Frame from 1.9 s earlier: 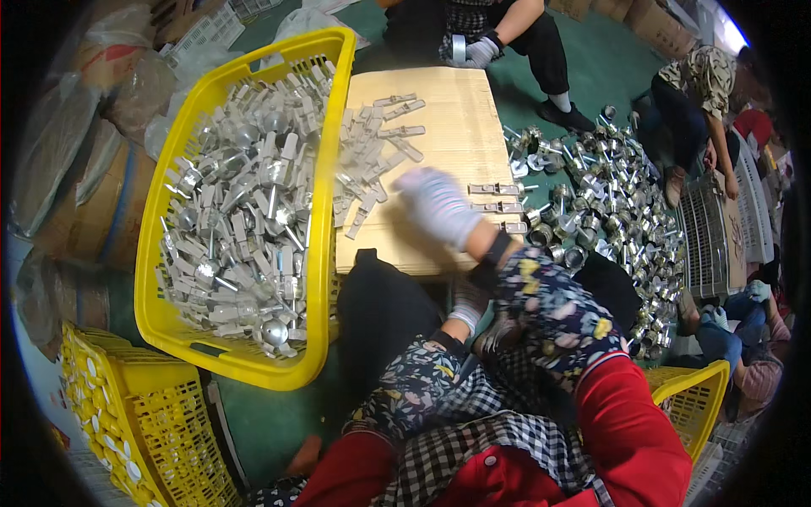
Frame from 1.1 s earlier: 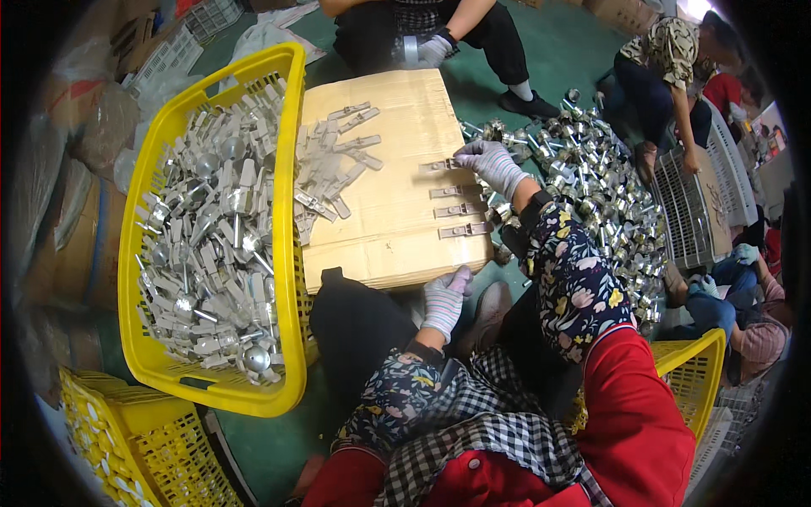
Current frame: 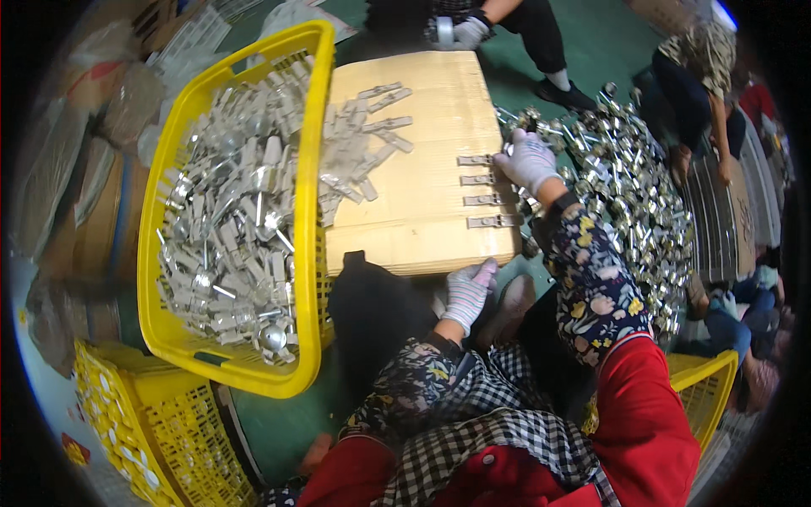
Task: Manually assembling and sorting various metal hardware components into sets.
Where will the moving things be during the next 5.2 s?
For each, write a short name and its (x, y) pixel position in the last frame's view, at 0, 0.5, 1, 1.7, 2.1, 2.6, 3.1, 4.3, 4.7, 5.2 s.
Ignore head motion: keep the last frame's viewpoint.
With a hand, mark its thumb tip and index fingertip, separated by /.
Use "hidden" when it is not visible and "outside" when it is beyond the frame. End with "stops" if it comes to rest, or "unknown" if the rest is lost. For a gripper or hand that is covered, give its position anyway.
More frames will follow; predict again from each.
flat grey metal latch: hidden hidden (416, 226) (417, 190) (438, 202) (476, 143) (473, 146) (479, 144) stops
flat grey metal latch: hidden hidden (380, 207) (380, 207) (380, 207) (380, 207) (380, 207) (385, 187) (471, 118) (475, 125)
left hand: (492, 260)/(495, 272) (494, 284)/(490, 264) (505, 261)/(511, 248) (484, 263)/(484, 245) (499, 260)/(501, 264) (491, 263)/(494, 277) (491, 265)/(493, 277) (487, 271)/(485, 261) (493, 269)/(495, 278) (492, 270)/(493, 280)
right hand: (497, 154)/(513, 140) (343, 214)/(340, 209) (423, 173)/(424, 154) (395, 200)/(401, 188) (462, 180)/(457, 170) (493, 137)/(493, 137) (487, 138)/(488, 139) (386, 198)/(387, 185) (485, 118)/(487, 118) (485, 126)/(487, 130)

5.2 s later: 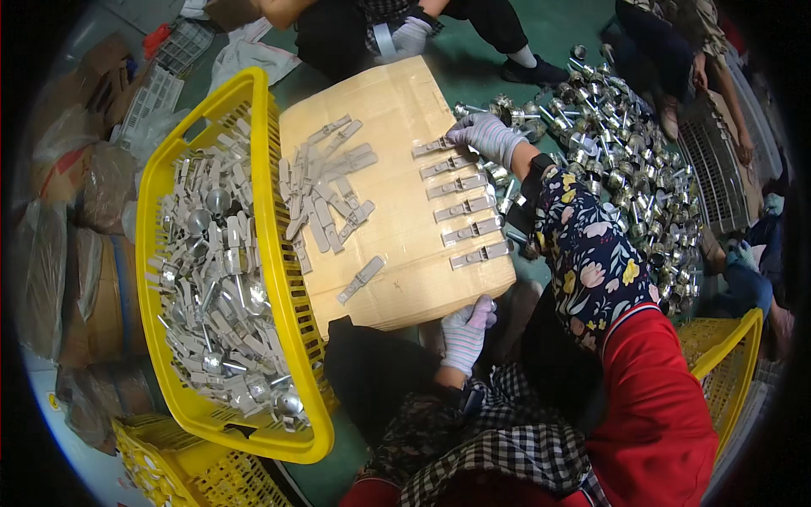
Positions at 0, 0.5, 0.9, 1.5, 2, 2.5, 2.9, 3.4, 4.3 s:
round metal hub with shaft: hidden hidden hidden hidden hidden (561, 204) (469, 241) (456, 238) (459, 236)
left hand: (487, 297)/(492, 305) (488, 300)/(492, 308) (475, 291)/(481, 301) (468, 296)/(473, 305) (469, 300)/(470, 302) (478, 285)/(483, 297) (495, 280)/(499, 290) (499, 280)/(503, 289) (403, 228)/(429, 242)
right hand: (450, 139)/(454, 141) (448, 140)/(456, 136) (492, 109)/(506, 114) (528, 234)/(525, 225) (509, 266)/(511, 258) (572, 233)/(563, 171) (484, 262)/(464, 216) (475, 255)/(450, 216) (472, 252)/(453, 221)

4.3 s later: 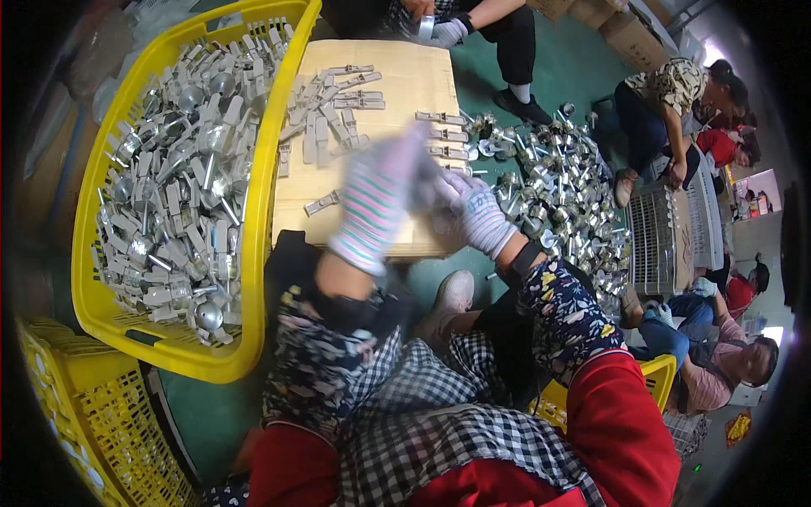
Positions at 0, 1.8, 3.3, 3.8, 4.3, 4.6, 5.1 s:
round metal hub with shaft: (433, 193) (442, 159) (437, 154) (436, 142) (441, 140) (442, 147) (436, 136)
left hand: (428, 138)/(433, 165) (429, 154)/(431, 149) (416, 105)/(408, 133) (412, 99)/(407, 119) (430, 121)/(422, 134) (436, 126)/(426, 138) (393, 89)/(392, 120)
right hand: (440, 211)/(434, 177) (438, 179)/(455, 140) (446, 177)/(441, 128) (448, 163)/(443, 130) (447, 162)/(442, 111) (441, 162)/(441, 117) (446, 164)/(443, 120)

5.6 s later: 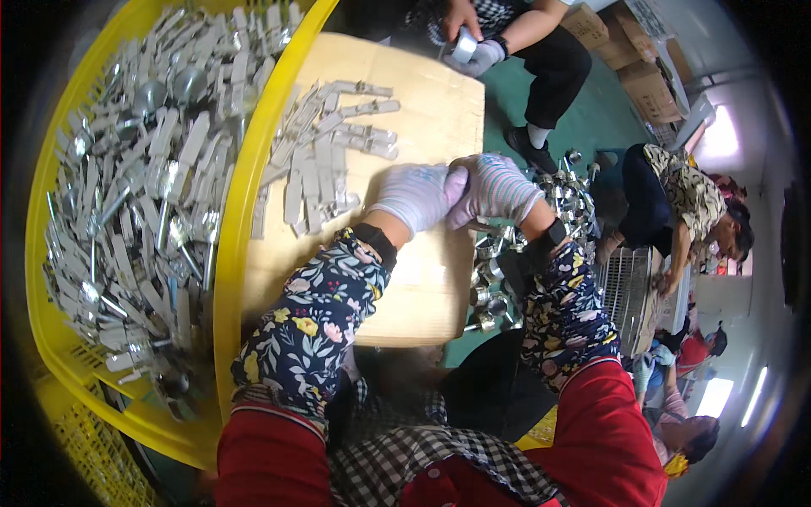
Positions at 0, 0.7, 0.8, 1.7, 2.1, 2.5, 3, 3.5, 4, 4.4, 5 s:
round metal hub with shaft: (459, 203) (447, 139) (441, 125) (443, 195) (416, 290) (414, 300) (409, 312) (411, 312) (415, 306) (417, 305) (413, 294)
left hand: (463, 172)/(444, 184) (452, 123)/(438, 123) (452, 99)/(440, 121) (443, 183)/(423, 186) (419, 266)/(399, 257) (413, 291)/(401, 271) (408, 296)/(399, 281) (412, 295)/(394, 279) (418, 285)/(390, 278) (426, 286)/(393, 283) (411, 268)/(400, 268)
right hand: (459, 224)/(464, 183) (457, 156)/(469, 131) (455, 135)/(464, 84) (450, 197)/(456, 178) (428, 312)/(437, 286) (424, 318)/(433, 289) (418, 342)/(432, 298) (415, 347)/(431, 304) (419, 344)/(434, 306) (420, 345)/(434, 303) (424, 328)/(443, 294)

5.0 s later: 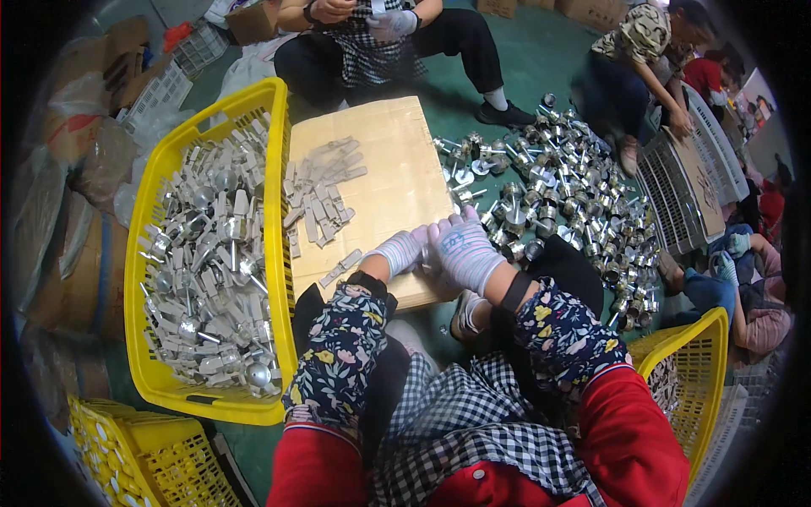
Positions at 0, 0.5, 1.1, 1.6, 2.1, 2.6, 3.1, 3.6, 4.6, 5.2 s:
round metal hub with shaft: (430, 253) (435, 242) (423, 221) (401, 230) (406, 243) (393, 238) (431, 260) (421, 222) (396, 207) (470, 214)
left hand: (424, 237)/(422, 245) (434, 247)/(414, 235) (380, 187)/(424, 239) (369, 223)/(400, 255) (357, 233)/(409, 270) (334, 238)/(396, 278) (405, 239)/(442, 274) (403, 205)/(414, 208) (353, 230)/(355, 199) (451, 237)/(461, 209)
right hand: (441, 270)/(443, 237) (442, 258)/(447, 236) (485, 154)/(425, 187) (460, 266)/(448, 265) (467, 262)/(460, 251) (481, 259)/(461, 230) (487, 279)/(446, 239) (475, 247)/(459, 221) (478, 199)/(474, 176) (463, 253)/(459, 184)

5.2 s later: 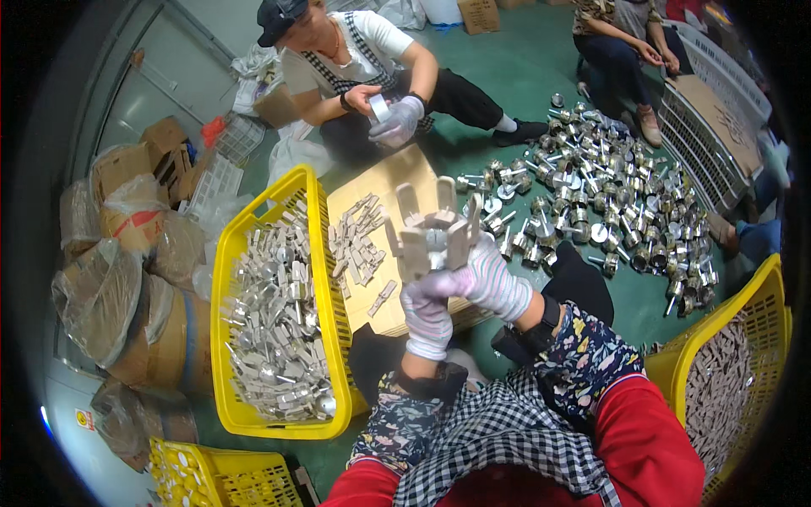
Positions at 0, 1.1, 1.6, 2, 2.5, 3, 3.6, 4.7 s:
round metal hub with shaft: (435, 251) (481, 256) (478, 203) (498, 180) (480, 173) (480, 174) (454, 236) (442, 262)
strip of clear tape: hidden hidden (422, 161) (414, 161) (410, 156) (412, 172) (441, 260) (443, 283)
left hand: (419, 273)/(438, 247) (418, 205)/(410, 196) (428, 169)/(418, 162) (412, 174)/(424, 169) (412, 156)/(419, 162) (420, 180)/(425, 188) (455, 282)/(459, 291) (443, 281)/(455, 284)
right hand: (422, 284)/(424, 229) (490, 291)/(480, 235) (488, 222)/(480, 195) (522, 175)/(503, 186) (500, 173)/(481, 177) (495, 179)/(479, 175) (473, 262)/(455, 216) (463, 275)/(436, 241)

